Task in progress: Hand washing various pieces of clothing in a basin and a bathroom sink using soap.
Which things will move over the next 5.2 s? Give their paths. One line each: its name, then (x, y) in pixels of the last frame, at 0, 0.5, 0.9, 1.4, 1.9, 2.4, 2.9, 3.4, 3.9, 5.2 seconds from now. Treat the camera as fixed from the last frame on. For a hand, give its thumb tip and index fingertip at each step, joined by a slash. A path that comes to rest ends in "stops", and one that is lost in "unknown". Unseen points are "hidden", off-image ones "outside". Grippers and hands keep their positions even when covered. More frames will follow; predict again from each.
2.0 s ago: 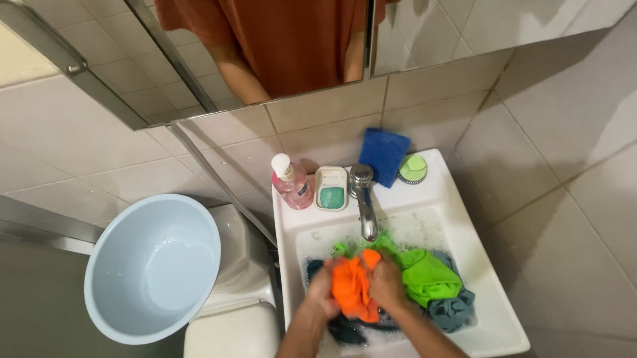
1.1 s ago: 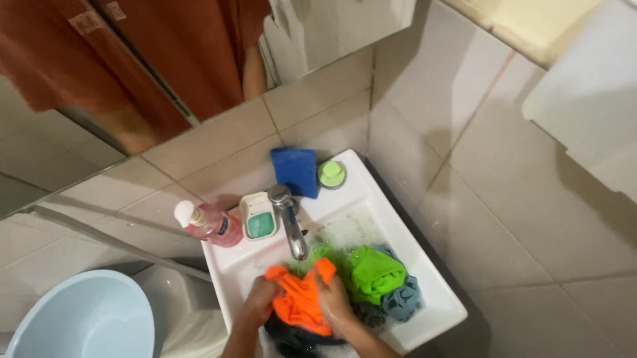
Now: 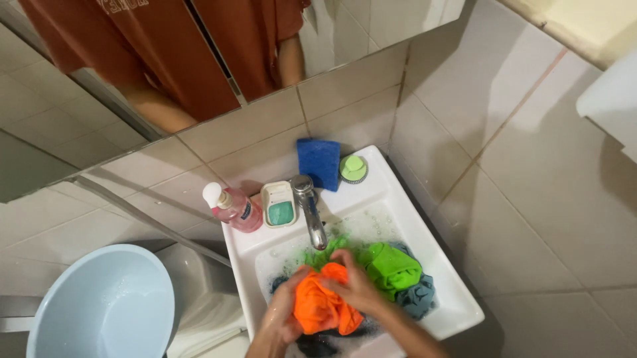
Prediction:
orange cloth: (323, 301) (308, 284) (322, 307) (323, 286) (319, 294) (335, 310) (331, 298) (320, 302) (315, 281) (317, 295)
left hand: (306, 267)/(325, 270) (274, 271)/(289, 260) (318, 276)/(328, 279) (297, 264)/(316, 262) (279, 278)/(295, 271) (327, 281)/(346, 291) (324, 275)/(335, 276) (320, 265)/(320, 271) (289, 253)/(306, 251) (291, 262)/(306, 258)
right hand: (324, 274)/(337, 265) (305, 308)/(312, 269) (309, 290)/(317, 287) (349, 281)/(366, 263) (333, 309)/(330, 285) (317, 276)/(328, 282) (311, 285)/(315, 284) (344, 309)/(332, 266) (310, 284)/(312, 266) (318, 281)/(323, 270)

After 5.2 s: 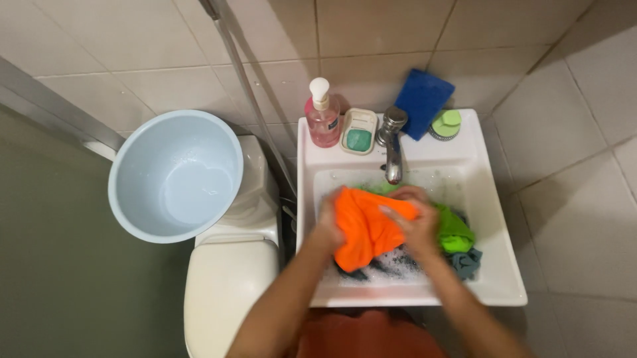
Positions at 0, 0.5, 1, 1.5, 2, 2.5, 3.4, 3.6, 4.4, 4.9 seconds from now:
orange cloth: (366, 226) (365, 253) (375, 230) (370, 228) (364, 207) (354, 241) (369, 215) (376, 238) (374, 201) (377, 207)
left hand: (347, 190)/(361, 192) (378, 209)/(379, 213) (364, 205)/(357, 190) (366, 201)/(362, 195) (361, 187)/(343, 175) (356, 212)/(353, 210) (355, 200)/(372, 197) (373, 207)/(385, 211) (361, 195)/(356, 178) (362, 189)/(356, 183)
right hand: (379, 211)/(386, 204) (368, 207)/(374, 213) (382, 209)/(385, 196) (390, 211)/(391, 207) (390, 207)/(385, 191) (379, 215)/(380, 217) (352, 214)/(366, 197) (367, 206)/(370, 205) (380, 197)/(388, 181) (391, 191)/(392, 188)

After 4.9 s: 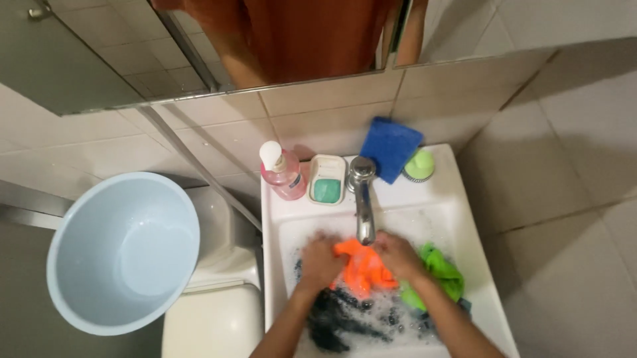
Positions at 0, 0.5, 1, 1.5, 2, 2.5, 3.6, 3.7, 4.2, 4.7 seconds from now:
orange cloth: (363, 268) (362, 248) (361, 267) (354, 268) (352, 270) (353, 263) (353, 297) (345, 292) (347, 269) (348, 263)
left hand: (345, 252)/(339, 245) (347, 258)/(339, 244) (360, 285)/(364, 267) (314, 245)/(335, 241) (351, 258)/(361, 258) (326, 258)/(332, 240) (348, 252)/(352, 261) (351, 251)/(355, 258) (338, 242)/(342, 229) (341, 271)/(322, 228)
right hand: (377, 248)/(377, 244) (365, 280)/(359, 262) (359, 285)/(365, 251) (385, 263)/(376, 250) (345, 271)/(350, 269) (379, 257)/(386, 242) (340, 265)/(351, 264) (339, 265)/(349, 262) (372, 257)/(371, 242) (357, 260)/(369, 237)

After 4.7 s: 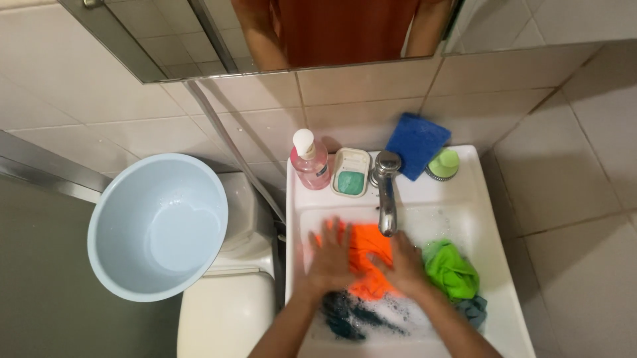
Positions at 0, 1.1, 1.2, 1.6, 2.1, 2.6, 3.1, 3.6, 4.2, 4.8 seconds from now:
orange cloth: (364, 260) (372, 268) (374, 269) (365, 267) (381, 258) (387, 269) (384, 264) (366, 287) (355, 276) (363, 272)
left hand: (357, 267)/(341, 223) (327, 296)/(332, 241) (352, 297)/(350, 245) (364, 291)/(349, 265) (367, 261)/(365, 245) (384, 278)/(387, 257) (366, 207)/(373, 212) (344, 226)/(361, 229) (352, 238)/(351, 235) (366, 235)/(359, 238)
right hand: (374, 257)/(387, 236) (410, 274)/(415, 241) (401, 279)/(400, 244) (391, 272)/(387, 247) (402, 271)/(400, 249) (394, 311)/(394, 243) (375, 274)/(368, 248) (358, 281)/(347, 282) (349, 285)/(351, 282) (362, 291)/(363, 271)

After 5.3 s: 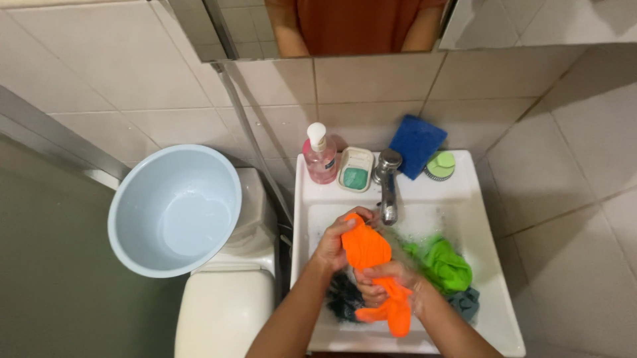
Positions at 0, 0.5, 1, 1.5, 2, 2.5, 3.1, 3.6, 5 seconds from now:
orange cloth: (374, 268) (368, 267) (362, 274) (377, 250) (374, 230) (365, 235) (276, 204) (172, 188) (179, 211)
bright green cloth: (446, 266) (446, 266) (446, 266) (446, 266) (446, 266) (446, 266) (446, 266) (446, 266) (420, 259)
left hand: (352, 223)/(364, 218) (370, 209)/(370, 228) (363, 215)/(366, 230) (374, 192)/(376, 214) (377, 200)/(378, 217) (381, 207)/(368, 211) (240, 210)/(243, 192) (172, 212)/(155, 202) (397, 279)/(390, 238)
right hand: (367, 271)/(370, 282) (352, 272)/(353, 269) (358, 276)/(363, 276) (360, 256)/(365, 254) (362, 246)/(364, 246) (359, 253)/(360, 255) (365, 251)/(370, 232) (398, 244)/(405, 241) (449, 232)/(449, 233)

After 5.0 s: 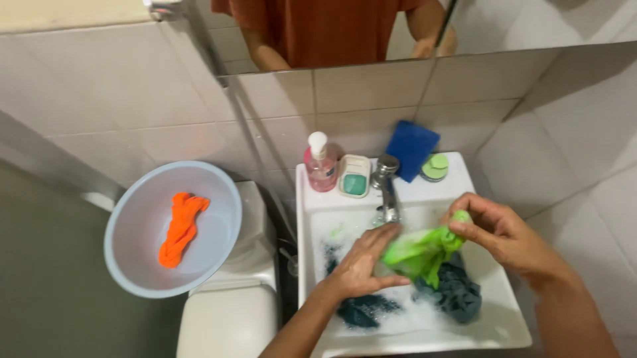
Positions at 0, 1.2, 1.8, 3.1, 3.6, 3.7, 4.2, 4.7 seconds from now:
bright green cloth: (426, 252) (388, 262) (395, 259) (384, 258) (365, 249) (359, 251) (375, 278) (395, 253)
left hand: (404, 274)/(395, 236) (364, 258)/(369, 260) (337, 232)/(332, 226) (361, 237)/(362, 231) (357, 229)/(356, 234) (348, 225)/(368, 233) (377, 237)/(388, 242) (337, 221)/(329, 221)
right hand: (452, 225)/(451, 226) (378, 260)/(381, 264) (463, 228)/(466, 220) (424, 258)/(429, 255) (369, 261)/(376, 251) (339, 254)/(353, 251) (375, 248)/(376, 247) (445, 279)/(444, 271)

